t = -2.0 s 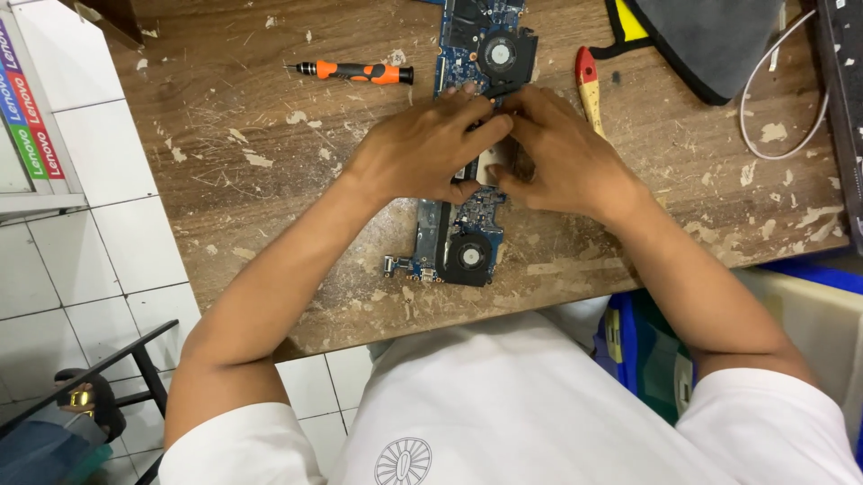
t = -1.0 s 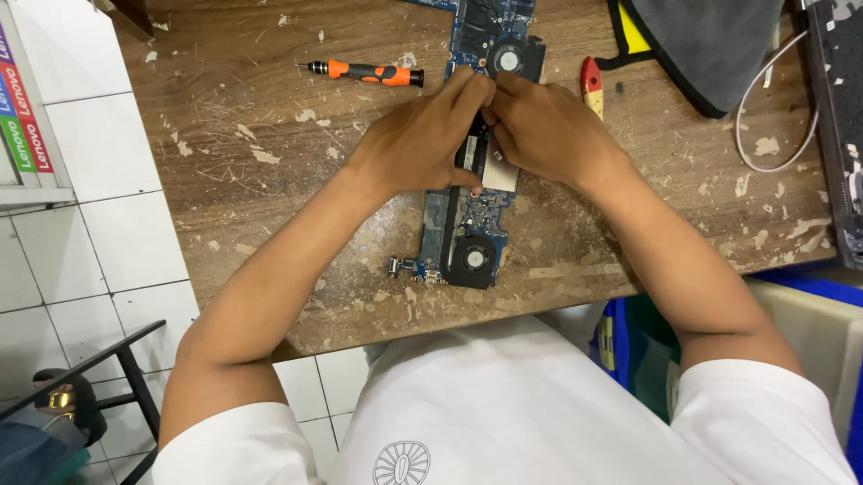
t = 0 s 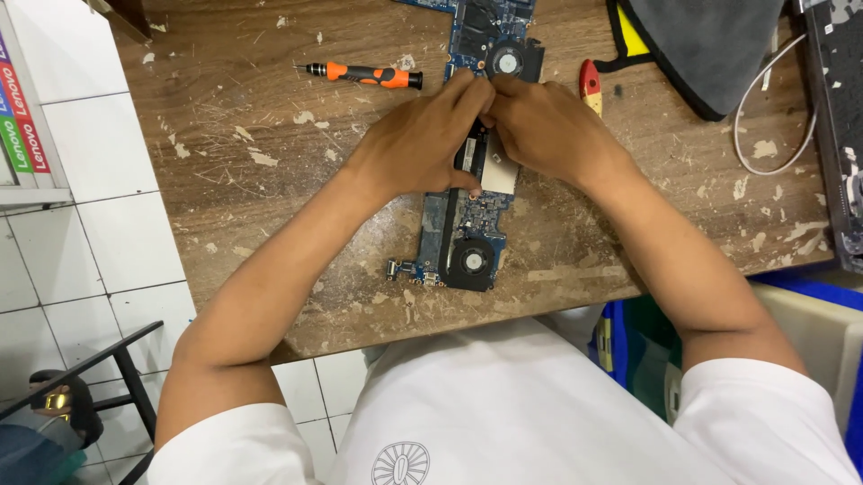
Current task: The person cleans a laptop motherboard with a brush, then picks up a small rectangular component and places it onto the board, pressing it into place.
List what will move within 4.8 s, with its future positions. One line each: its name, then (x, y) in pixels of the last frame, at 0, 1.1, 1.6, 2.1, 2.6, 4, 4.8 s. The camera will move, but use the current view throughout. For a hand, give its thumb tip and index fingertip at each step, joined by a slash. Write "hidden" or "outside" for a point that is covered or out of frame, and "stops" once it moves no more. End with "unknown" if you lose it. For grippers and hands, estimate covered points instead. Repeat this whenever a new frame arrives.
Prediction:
left hand: (478, 198)/(473, 119) (477, 203)/(486, 110) (477, 203)/(479, 110) (472, 203)/(480, 103) (481, 203)/(480, 124) (474, 187)/(522, 137) (475, 164)/(520, 128)
right hand: (504, 111)/(499, 122) (502, 126)/(492, 132) (503, 122)/(487, 135) (507, 122)/(495, 129) (546, 108)/(544, 99) (522, 185)/(519, 178) (521, 193)/(520, 191)

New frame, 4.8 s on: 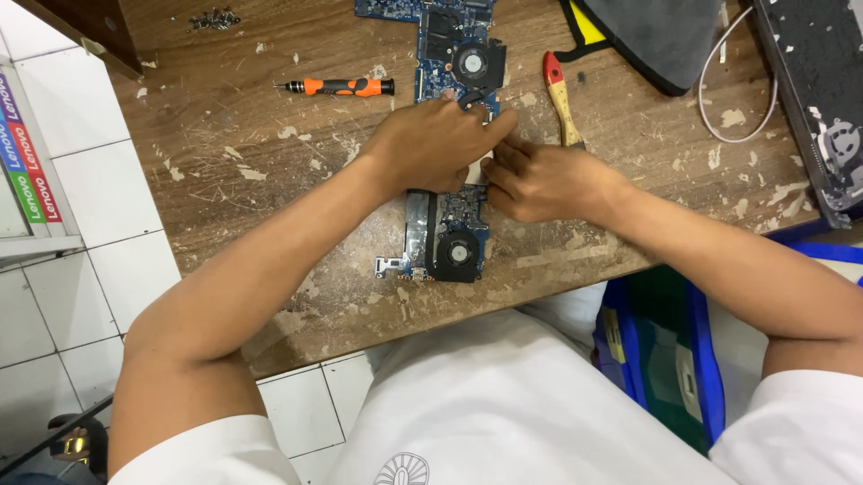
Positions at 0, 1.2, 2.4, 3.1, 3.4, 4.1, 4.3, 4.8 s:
blue laptop motherboard with two fans: (454, 143) (454, 143) (441, 141) (438, 138) (437, 135) (422, 144) (419, 155) (428, 175)
left hand: (454, 160)/(493, 122) (456, 183)/(474, 124) (473, 199)/(466, 140) (465, 180)/(471, 137) (475, 190)/(477, 116) (454, 208)/(475, 117) (450, 196)/(467, 122) (420, 237)/(398, 213)
right hand: (503, 184)/(502, 182) (493, 183)/(494, 173) (483, 135)/(508, 136) (483, 104)/(501, 105) (490, 124)/(480, 98) (470, 110)/(485, 109) (481, 115)/(487, 122) (500, 144)/(493, 147)

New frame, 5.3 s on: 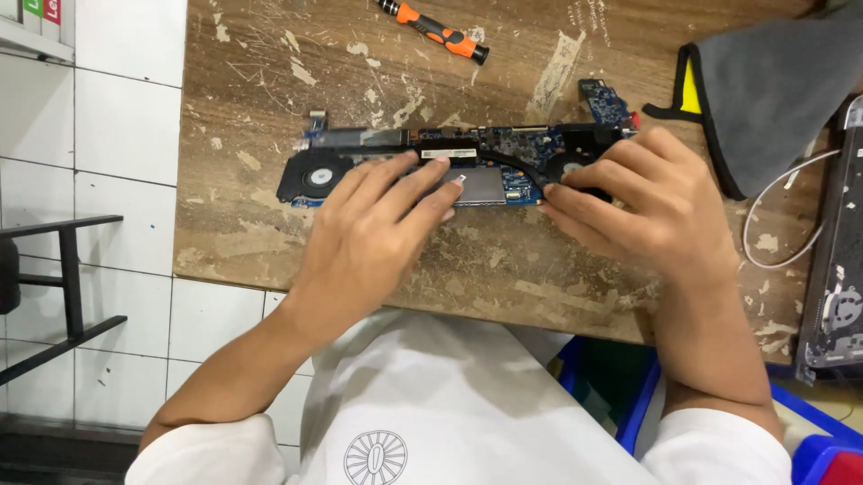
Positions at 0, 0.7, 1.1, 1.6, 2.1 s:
left hand: (446, 205)/(454, 189) (434, 168)/(462, 163) (431, 163)/(459, 163) (435, 161)/(460, 153) (434, 163)/(463, 151)
right hand: (537, 202)/(554, 196) (528, 208)/(520, 187) (537, 199)/(510, 184) (556, 188)/(504, 169) (546, 184)/(509, 175)

